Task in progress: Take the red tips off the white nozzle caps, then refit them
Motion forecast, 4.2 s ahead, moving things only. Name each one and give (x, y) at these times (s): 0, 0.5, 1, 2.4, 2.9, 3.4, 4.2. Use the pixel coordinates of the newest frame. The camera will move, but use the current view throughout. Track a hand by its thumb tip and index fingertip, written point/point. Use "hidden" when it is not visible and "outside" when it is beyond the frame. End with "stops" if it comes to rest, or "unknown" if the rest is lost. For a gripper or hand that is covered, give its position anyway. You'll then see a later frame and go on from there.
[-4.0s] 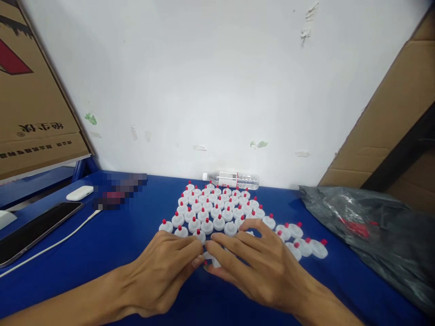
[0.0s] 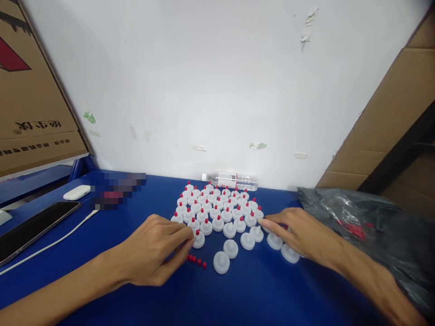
white nozzle cap: hidden (269, 210) (213, 281) (265, 222) stops
white nozzle cap: (258, 215) (258, 215) (258, 215) (258, 215) (264, 206) (211, 272) hidden
left hand: (187, 241)/(183, 254) (189, 245)/(185, 259) (195, 277)/(202, 275) (179, 248)/(172, 257) (189, 238)/(181, 251) (204, 270)/(197, 271) (197, 249)/(201, 251)
right hand: (264, 221)/(264, 230) (265, 214)/(261, 205) (205, 294)/(209, 291) (264, 211)/(263, 215) (256, 213)/(255, 205) (214, 275)/(211, 286) (260, 210)/(253, 211)

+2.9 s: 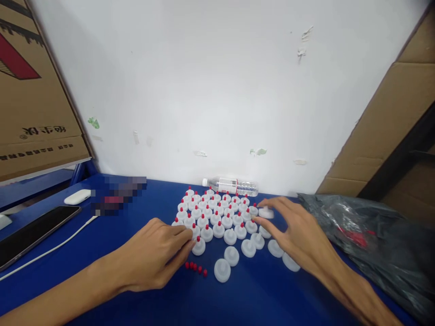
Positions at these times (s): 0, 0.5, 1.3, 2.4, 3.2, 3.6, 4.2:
white nozzle cap: (266, 213) (213, 280) hidden (259, 220) stops
white nozzle cap: (254, 211) (254, 211) (254, 211) (218, 283) (273, 225) stops
white nozzle cap: (275, 248) (275, 248) (275, 248) (275, 248) (275, 248) (273, 231) (222, 287)
small red tip: (280, 241) (280, 241) (280, 241) (280, 241) (280, 241) (255, 255) (210, 281)
left hand: (191, 244)/(182, 258) (206, 277)/(199, 279) (198, 257)/(203, 259) (201, 272)/(205, 280) (199, 249)/(206, 252) (196, 248)/(207, 250) (211, 285)/(209, 285)
right hand: (257, 219)/(256, 211) (216, 283)/(214, 295) (262, 216)/(254, 218) (208, 291)/(211, 272) (276, 212)/(276, 210) (274, 225)/(276, 230) (206, 314)/(221, 284)

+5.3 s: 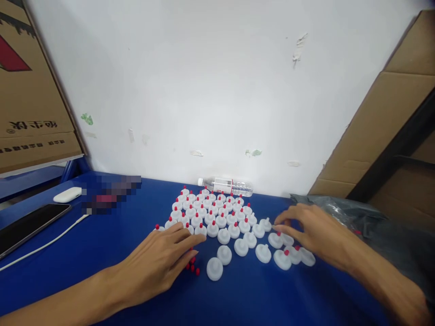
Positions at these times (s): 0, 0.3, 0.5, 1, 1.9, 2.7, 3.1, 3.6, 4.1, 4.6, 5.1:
white nozzle cap: (275, 240) (273, 230) (266, 206) (215, 293) (272, 242) stops
white nozzle cap: (287, 239) (287, 239) (287, 239) (287, 239) (287, 239) (291, 238) (285, 214) (216, 264) (256, 224) (279, 232) (279, 232)
small red tip: (279, 234) (276, 218) (274, 208) (201, 288) hidden hidden hidden hidden hidden hidden hidden
small red tip: (291, 232) (291, 232) (291, 232) (291, 232) hidden (297, 231) (293, 213) (203, 259) hidden hidden hidden
left hand: (192, 249)/(206, 243) (191, 246)/(207, 238) (188, 246)/(205, 240) (204, 292)/(199, 292) (190, 247)/(197, 248) (188, 244)/(200, 242) (186, 242)/(200, 241) (197, 265)/(198, 255) (182, 243)/(178, 262) (192, 251)/(201, 257) (194, 251)/(207, 249)
right hand: (273, 227)/(273, 228) (275, 222)/(276, 226) (270, 212)/(268, 211) (192, 324)/(215, 294) (275, 224)/(276, 226) (289, 236)/(287, 231) (284, 216)/(277, 208) (207, 277)/(209, 258) (257, 222)/(249, 219) (279, 223)/(282, 227) (284, 261)/(283, 258)

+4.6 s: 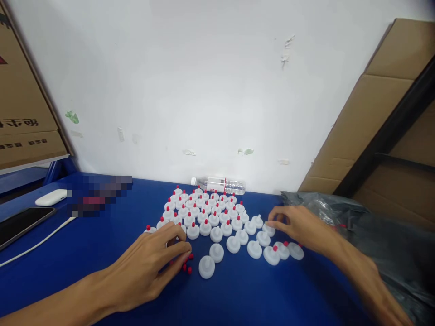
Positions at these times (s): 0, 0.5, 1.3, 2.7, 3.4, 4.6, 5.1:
white nozzle cap: (271, 255) (271, 256) (205, 275) (268, 257) stops
white nozzle cap: (282, 251) (282, 251) (282, 251) (278, 243) (202, 293) (277, 247) (277, 247)
white nozzle cap: (296, 251) (296, 251) (296, 251) (296, 251) (296, 251) (295, 251) (283, 210)
small red tip: (275, 248) (275, 249) (195, 272) hidden hidden hidden hidden
small red tip: (286, 244) (286, 244) (286, 244) (282, 235) (187, 287) hidden hidden
small red tip: (300, 244) (300, 244) (300, 244) (300, 244) (300, 244) (301, 245) (265, 247)
left hand: (182, 251)/(192, 256) (185, 250)/(198, 248) (189, 271)/(192, 280) (186, 252)/(199, 247) (192, 283)/(191, 282) (187, 255)/(200, 253) (181, 251)/(197, 250)
right hand: (270, 220)/(272, 224) (273, 256)/(272, 254) (193, 288)/(204, 276) (280, 236)/(282, 239) (183, 315)/(200, 286) (295, 254)/(283, 235) (280, 208)/(282, 211)

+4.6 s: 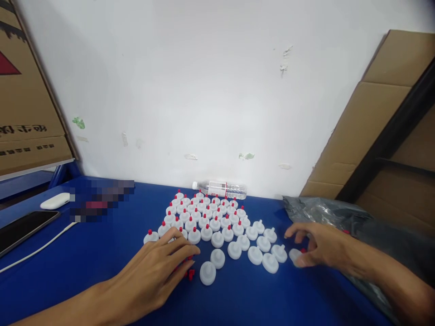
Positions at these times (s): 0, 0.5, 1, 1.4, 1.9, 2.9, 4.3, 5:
white nozzle cap: (297, 257) (284, 215) (215, 267) (202, 291) (273, 206) hidden (266, 226) (266, 226)
white nozzle cap: hidden hidden (240, 213) (240, 213) (240, 213) hidden (190, 248) (240, 209)
small red tip: (303, 251) (266, 252) (205, 255) hidden hidden hidden hidden hidden
left hand: (188, 260)/(200, 258) (182, 256)/(198, 255) (190, 276)/(200, 265) (193, 283)/(187, 293) (187, 259)/(190, 265) (178, 248)/(194, 234) (181, 240)/(167, 269) (182, 251)/(195, 255)
right hand: (296, 260)/(285, 241) (281, 213)/(283, 216) (208, 285)/(215, 261) (188, 307)/(202, 286) (270, 206)/(269, 206) (237, 204)/(234, 207) (207, 257)/(200, 258) (245, 211)/(240, 207)

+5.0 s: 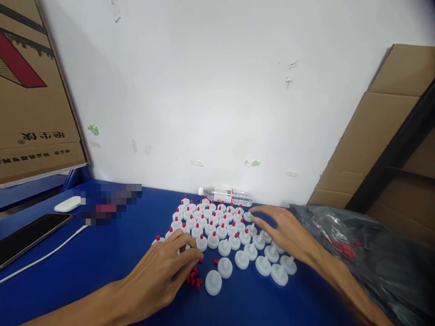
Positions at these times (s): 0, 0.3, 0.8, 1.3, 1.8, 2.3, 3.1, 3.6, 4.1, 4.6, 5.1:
white nozzle cap: (241, 226) (241, 226) (214, 265) (207, 266) (253, 217) (253, 222) (252, 230) stops
white nozzle cap: hidden hidden hidden hidden (242, 226) (243, 226) (206, 271) (246, 239) (246, 237) hidden hidden
left hand: (192, 258)/(204, 262) (198, 263)/(208, 265) (200, 273)/(200, 270) (197, 271)/(200, 283) (194, 254)/(194, 270) (190, 255)/(204, 260) (197, 266)/(200, 261) (189, 258)/(187, 278) (194, 256)/(201, 266) (191, 255)/(207, 254) (187, 246)/(201, 244)
right hand: (254, 219)/(248, 214) (246, 230)/(245, 231) (219, 261)/(209, 259) (208, 271)/(200, 267) (253, 219)/(250, 214) (245, 226)/(243, 229) (213, 271)/(202, 274) (237, 250)/(228, 252) (249, 223)/(240, 225) (249, 221)/(239, 223) (227, 219)/(227, 213)

